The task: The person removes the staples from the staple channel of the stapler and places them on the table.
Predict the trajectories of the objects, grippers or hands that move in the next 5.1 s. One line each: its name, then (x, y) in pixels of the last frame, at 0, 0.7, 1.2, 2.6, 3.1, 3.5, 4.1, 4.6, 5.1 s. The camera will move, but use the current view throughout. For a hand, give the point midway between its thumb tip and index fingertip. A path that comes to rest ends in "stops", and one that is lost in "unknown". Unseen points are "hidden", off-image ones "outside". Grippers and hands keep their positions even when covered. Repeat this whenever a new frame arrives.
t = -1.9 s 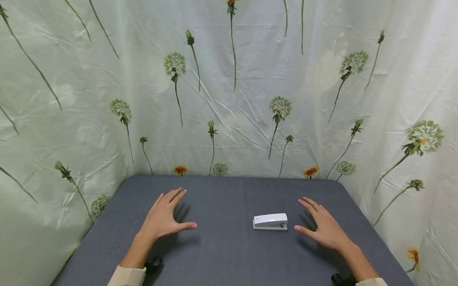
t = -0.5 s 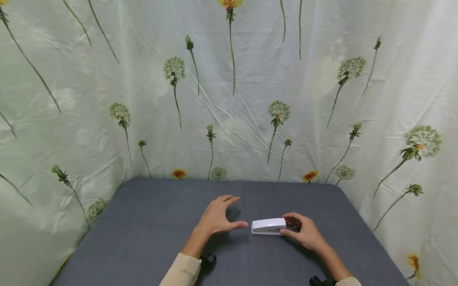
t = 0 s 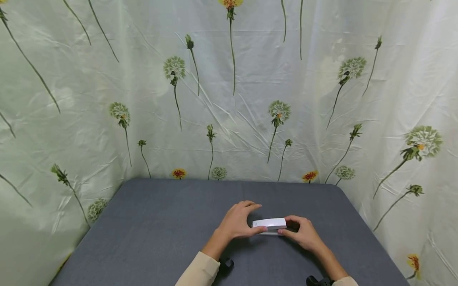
white stapler: (270, 226) (273, 225) (276, 226) (271, 227) (266, 229) (263, 229) (260, 229) stops
left hand: (262, 218) (277, 224) (282, 227) (273, 217) (265, 215) (257, 214) (244, 215) (236, 218) (230, 223)

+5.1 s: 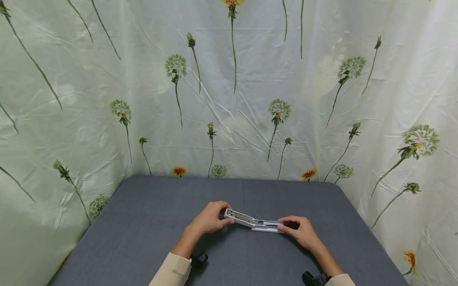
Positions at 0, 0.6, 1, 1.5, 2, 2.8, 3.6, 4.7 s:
white stapler: (258, 225) (258, 225) (262, 226) (266, 226) stops
left hand: (230, 220) (237, 217) (256, 220) (260, 227) (261, 227) (263, 225) (268, 222) (264, 224)

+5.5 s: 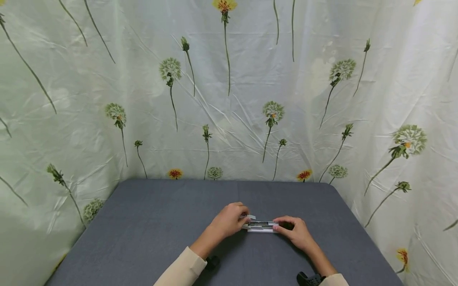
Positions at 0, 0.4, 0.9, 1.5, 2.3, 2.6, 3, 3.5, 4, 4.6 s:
silver strip of staples: (251, 217) (242, 215) (229, 211) (212, 213) (208, 222) (207, 224) (206, 224) (206, 225) (206, 225) hidden
left hand: (248, 219) (239, 218) (225, 215) (209, 216) (203, 225) (202, 227) (202, 227) (202, 227) (202, 227) (209, 221)

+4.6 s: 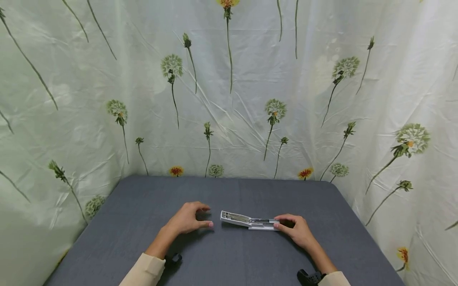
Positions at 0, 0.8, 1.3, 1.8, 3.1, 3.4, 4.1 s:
white stapler: (253, 224) (254, 224) (255, 225) (268, 226) (271, 226) stops
left hand: (210, 218) (243, 210) (256, 215) (266, 224) (269, 225) (270, 223) (273, 220)

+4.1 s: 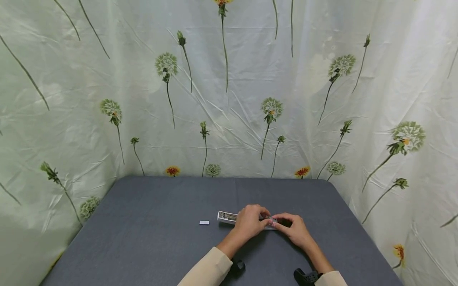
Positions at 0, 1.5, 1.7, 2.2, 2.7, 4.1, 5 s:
white stapler: (269, 226) (262, 225) (259, 225) (253, 224) stops
silver strip of staples: (270, 219) (264, 217) (261, 216) (253, 213) (244, 209) (205, 203) (194, 212)
left hand: (270, 220) (261, 218) (258, 218) (251, 214) (240, 212) (200, 205) (188, 215)

